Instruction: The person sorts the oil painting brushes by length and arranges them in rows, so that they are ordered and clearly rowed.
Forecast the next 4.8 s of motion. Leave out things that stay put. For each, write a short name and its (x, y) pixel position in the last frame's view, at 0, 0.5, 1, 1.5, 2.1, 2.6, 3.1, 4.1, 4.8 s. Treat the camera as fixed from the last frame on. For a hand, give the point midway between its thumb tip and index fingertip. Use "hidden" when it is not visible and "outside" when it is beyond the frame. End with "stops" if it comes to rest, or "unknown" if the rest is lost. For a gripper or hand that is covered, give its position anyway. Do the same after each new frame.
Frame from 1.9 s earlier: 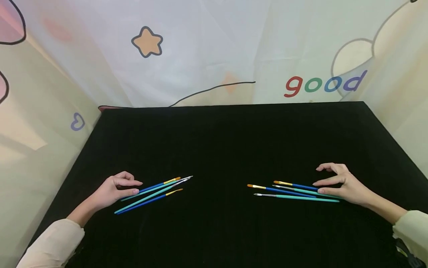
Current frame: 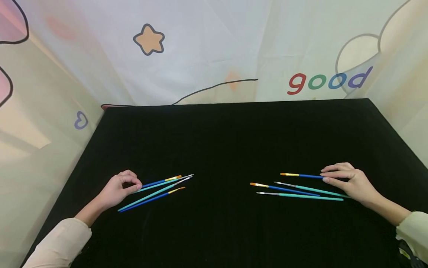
blue paintbrush with gold ferrule: (152, 184) (151, 184) (150, 176) (154, 170) (162, 161) (170, 153) (176, 148) (187, 131) (195, 125)
blue paintbrush with gold ferrule: (312, 176) (313, 175) (312, 175) (312, 170) (303, 161) (296, 152) (291, 147) (282, 136) (276, 128)
left hand: (149, 184) (148, 183) (146, 176) (150, 172) (157, 164) (165, 156) (170, 151) (185, 141) (193, 135)
right hand: (320, 177) (320, 175) (319, 175) (321, 171) (313, 163) (307, 155) (302, 149) (288, 139) (279, 134)

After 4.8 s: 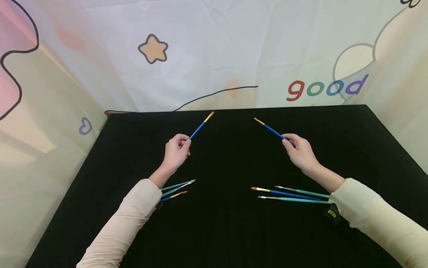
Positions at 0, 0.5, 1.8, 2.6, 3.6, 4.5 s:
blue paintbrush with gold ferrule: (197, 130) (202, 129) (210, 130) (213, 136) (215, 137) (218, 139)
blue paintbrush with gold ferrule: (276, 132) (271, 126) (249, 131) (243, 134) (240, 137) (236, 138)
left hand: (195, 140) (200, 139) (214, 140) (216, 141) (217, 145) (222, 153)
right hand: (279, 138) (272, 137) (250, 136) (245, 136) (242, 144) (237, 148)

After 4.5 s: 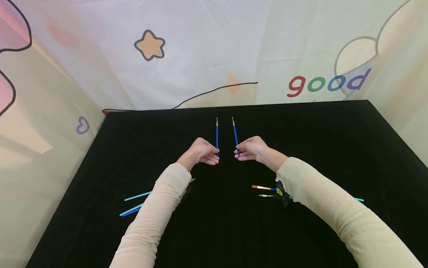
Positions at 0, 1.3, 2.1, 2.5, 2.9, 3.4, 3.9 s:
blue paintbrush with gold ferrule: (236, 136) (227, 138) stops
left hand: (221, 151) (216, 151) (211, 156) (206, 162) (199, 167) (191, 174) (181, 181)
right hand: (237, 146) (249, 145) (255, 153) (263, 158) (272, 163) (281, 169) (293, 174)

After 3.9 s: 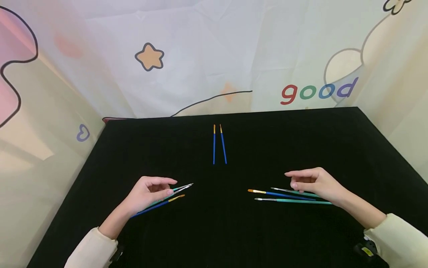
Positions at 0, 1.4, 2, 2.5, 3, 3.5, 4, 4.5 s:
blue paintbrush with wider tip: (152, 207) (152, 207) (152, 207) (152, 207) (151, 208) (151, 208) (152, 201) (157, 198)
left hand: (179, 184) (153, 205) (153, 206) (153, 206) (153, 208) (152, 209) (152, 202) (153, 199)
right hand: (287, 177) (295, 192) (294, 190) (296, 192) (296, 192) (295, 191) (297, 186) (298, 185)

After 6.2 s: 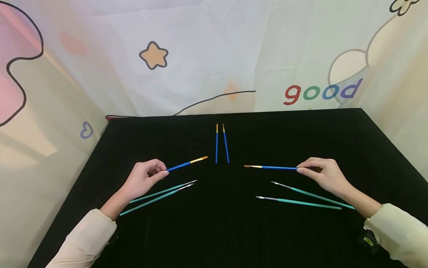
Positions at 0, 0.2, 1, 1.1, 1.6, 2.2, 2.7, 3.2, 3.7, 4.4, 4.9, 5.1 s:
blue paintbrush with wider tip: (175, 167) (178, 163) (183, 152) (183, 151) (184, 146) (187, 145) (193, 143) (194, 143) (198, 141) (202, 139) stops
blue paintbrush with wider tip: (280, 168) (279, 166) (274, 152) (274, 151) (271, 143) (267, 136) (262, 138) (258, 139) (253, 139) (250, 137) (245, 138) (242, 138)
left hand: (173, 171) (175, 167) (180, 157) (180, 155) (183, 151) (187, 150) (193, 149) (195, 149) (201, 147) (205, 144) stops
right hand: (295, 167) (293, 164) (288, 153) (287, 152) (283, 147) (278, 144) (270, 145) (259, 150) (254, 148) (250, 147) (244, 147) (242, 146)

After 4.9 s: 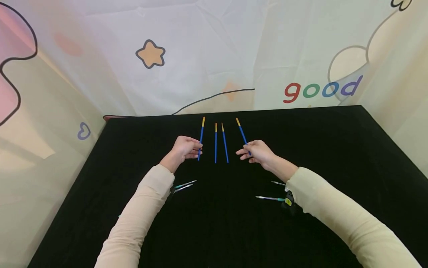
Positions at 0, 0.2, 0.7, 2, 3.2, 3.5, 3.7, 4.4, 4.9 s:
blue paintbrush with wider tip: (244, 137) (242, 137) (239, 139) (235, 141) (228, 142) stops
left hand: (205, 144) (206, 144) (209, 144) (209, 148) (205, 148) (205, 153) (204, 155) (201, 161) (196, 166)
right hand: (244, 146) (241, 146) (238, 146) (239, 147) (248, 149) (249, 151) (249, 152) (257, 156) (264, 162)

